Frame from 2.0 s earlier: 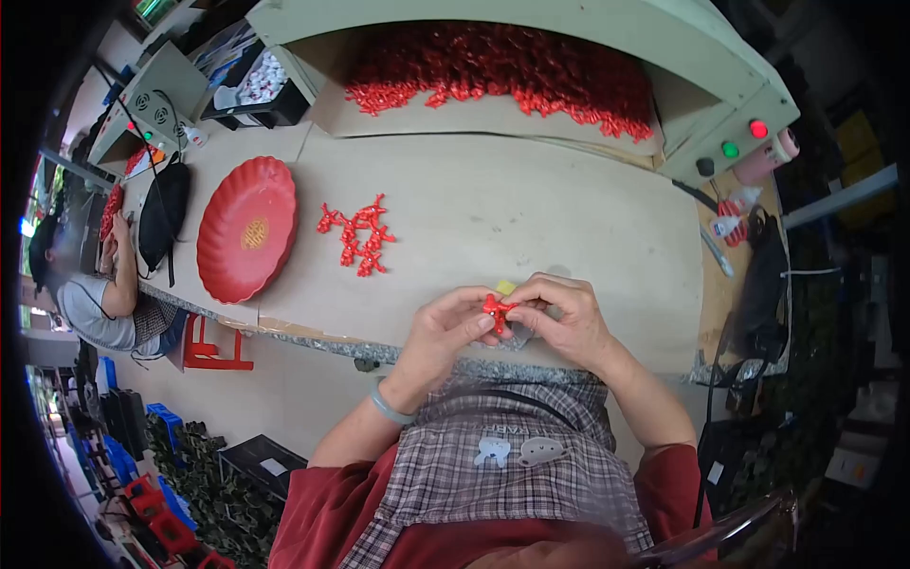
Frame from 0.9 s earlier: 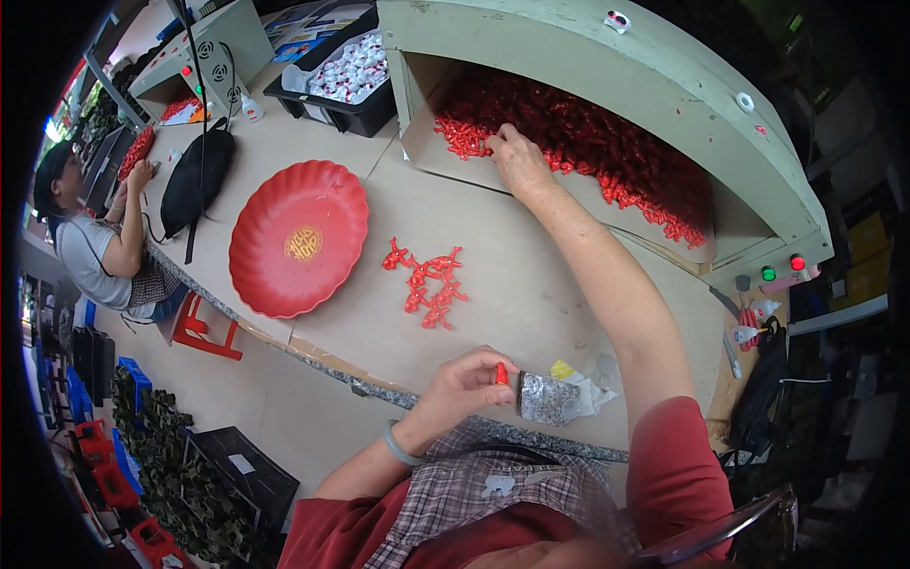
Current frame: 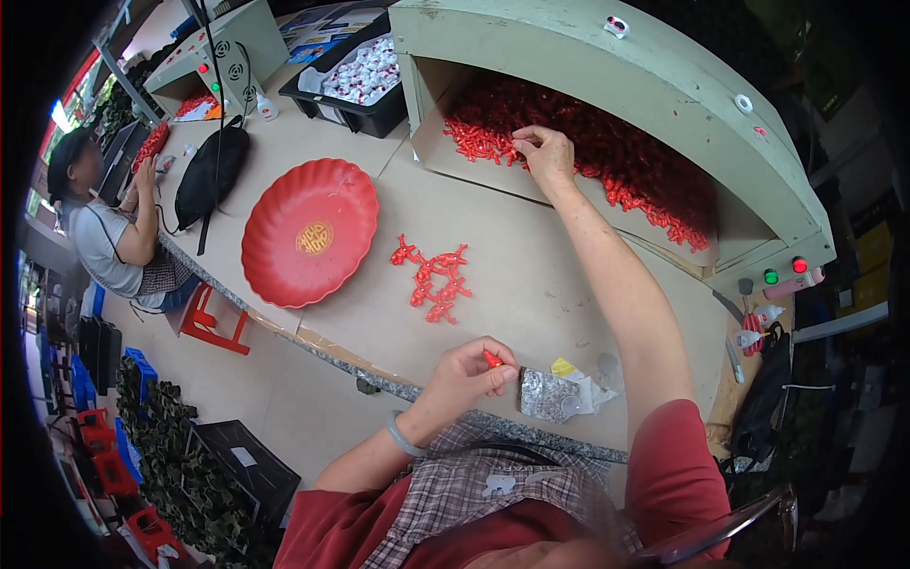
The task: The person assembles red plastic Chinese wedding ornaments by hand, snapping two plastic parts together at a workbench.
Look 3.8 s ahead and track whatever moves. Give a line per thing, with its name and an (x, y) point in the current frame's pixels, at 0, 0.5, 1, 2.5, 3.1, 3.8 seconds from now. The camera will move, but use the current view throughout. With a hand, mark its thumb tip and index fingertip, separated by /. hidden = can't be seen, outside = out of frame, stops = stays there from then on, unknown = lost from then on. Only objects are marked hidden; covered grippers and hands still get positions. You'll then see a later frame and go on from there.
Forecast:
red plastic figure body: (492, 358) (470, 335) (513, 384) (535, 405) (533, 398) (548, 399)
small red plastic limb piece: hidden (514, 255) (542, 372) (563, 404) (574, 404) (584, 403)
left hand: (513, 370)/(511, 366) (496, 335)/(489, 326) (524, 379)/(526, 371) (548, 405)/(552, 396) (546, 411)/(554, 392) (548, 409)/(558, 390)
right hand: (518, 142)/(517, 134) (524, 249)/(518, 237) (551, 364)/(548, 352) (569, 412)/(566, 389) (579, 404)/(578, 398) (590, 404)/(589, 397)

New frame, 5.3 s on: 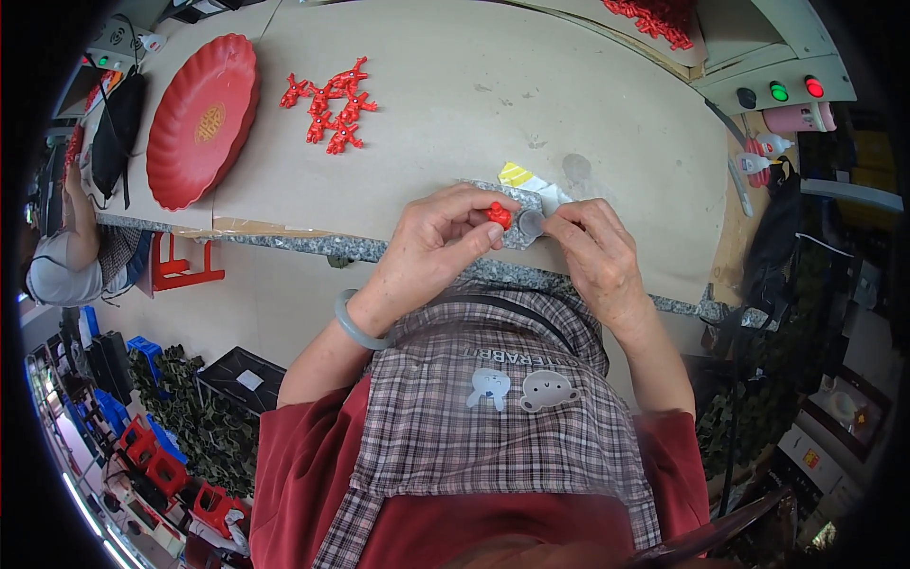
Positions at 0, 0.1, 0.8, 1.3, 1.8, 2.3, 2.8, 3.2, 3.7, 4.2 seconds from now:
red plastic figure body: (499, 215) (496, 213) (509, 221) (512, 229) (518, 232) (525, 238) (524, 241) (519, 239) (515, 243) (520, 256)
small red plastic limb piece: hidden hidden (558, 229) (536, 233) (535, 234) (535, 234) (532, 236) (530, 237) (539, 252) (541, 263)
left hand: (500, 231)/(515, 207) (498, 230)/(512, 204) (512, 237)/(521, 210) (512, 245)/(521, 215) (515, 241)/(523, 216) (508, 239)/(524, 220) (507, 236)/(526, 222) (510, 240)/(519, 224) (517, 251)/(523, 230) (521, 264)/(529, 242)
right hand: (564, 238)/(552, 221) (564, 237)/(554, 222) (565, 231)/(567, 218) (544, 238)/(547, 226) (542, 238)/(547, 230) (542, 235)/(543, 229) (542, 229)/(535, 234) (544, 234)/(537, 233) (541, 259)/(535, 240) (537, 271)/(551, 253)

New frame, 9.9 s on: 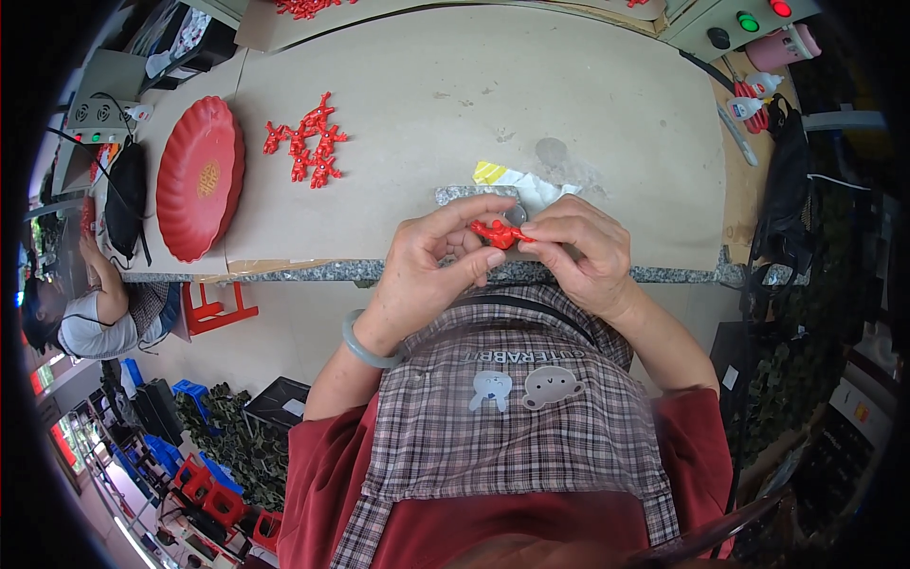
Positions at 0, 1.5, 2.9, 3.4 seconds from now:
red plastic figure body: (498, 235) (491, 241) (480, 243) (480, 252)
small red plastic limb piece: (523, 236) (518, 237) (511, 248) (508, 259)
left hand: (505, 260)/(503, 193) (500, 256)/(497, 224) (482, 263)/(467, 223) (480, 270)/(476, 239)
right hand: (522, 240)/(528, 227) (516, 246)/(516, 227) (505, 253)/(517, 238) (501, 264)/(514, 251)

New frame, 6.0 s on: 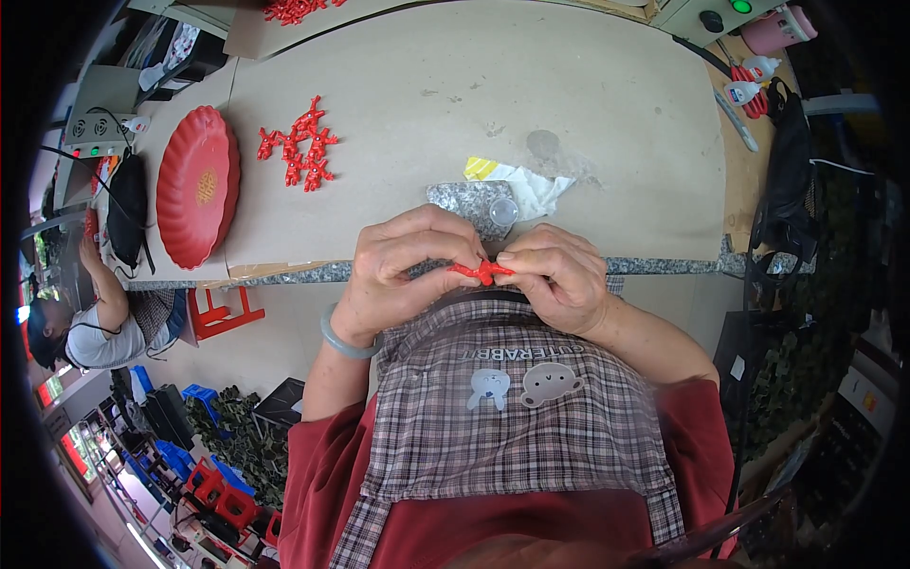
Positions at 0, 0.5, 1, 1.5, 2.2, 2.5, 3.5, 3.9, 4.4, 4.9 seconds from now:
red plastic figure body: hidden hidden (482, 270) (479, 253) (472, 224) (493, 202) (540, 195) (533, 198) (509, 204) (503, 212)
small red plastic limb piece: hidden hidden (503, 269) (506, 256) (501, 216) (508, 172) (515, 180) (512, 186) (484, 195) (480, 213)

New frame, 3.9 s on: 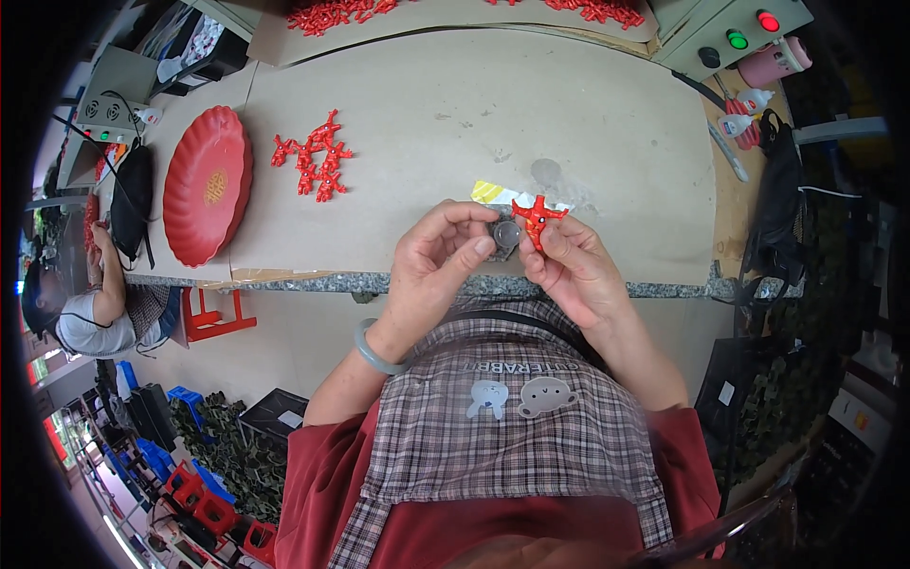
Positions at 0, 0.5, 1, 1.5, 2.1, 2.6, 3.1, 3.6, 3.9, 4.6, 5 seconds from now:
red plastic figure body: (536, 220) (514, 225) (508, 232) (477, 227) (500, 254) (507, 260) stops
small red plastic limb piece: (518, 209) (491, 216) (487, 232) (448, 220) (519, 237) (523, 248) stops
left hand: (489, 237)/(493, 211) (498, 243)/(507, 212) (505, 247)/(512, 220) (475, 240)/(485, 213) (490, 256)/(510, 240) (497, 266)/(508, 244) stops
right hand: (550, 227)/(533, 232) (528, 238)/(526, 226) (519, 237)/(517, 233) (527, 244)/(512, 233) (532, 241)/(516, 219) (530, 250)/(523, 235) (533, 250)/(520, 246) (528, 257)/(518, 248) (529, 257)/(519, 249) (527, 257)/(518, 246) (529, 252)/(516, 242)

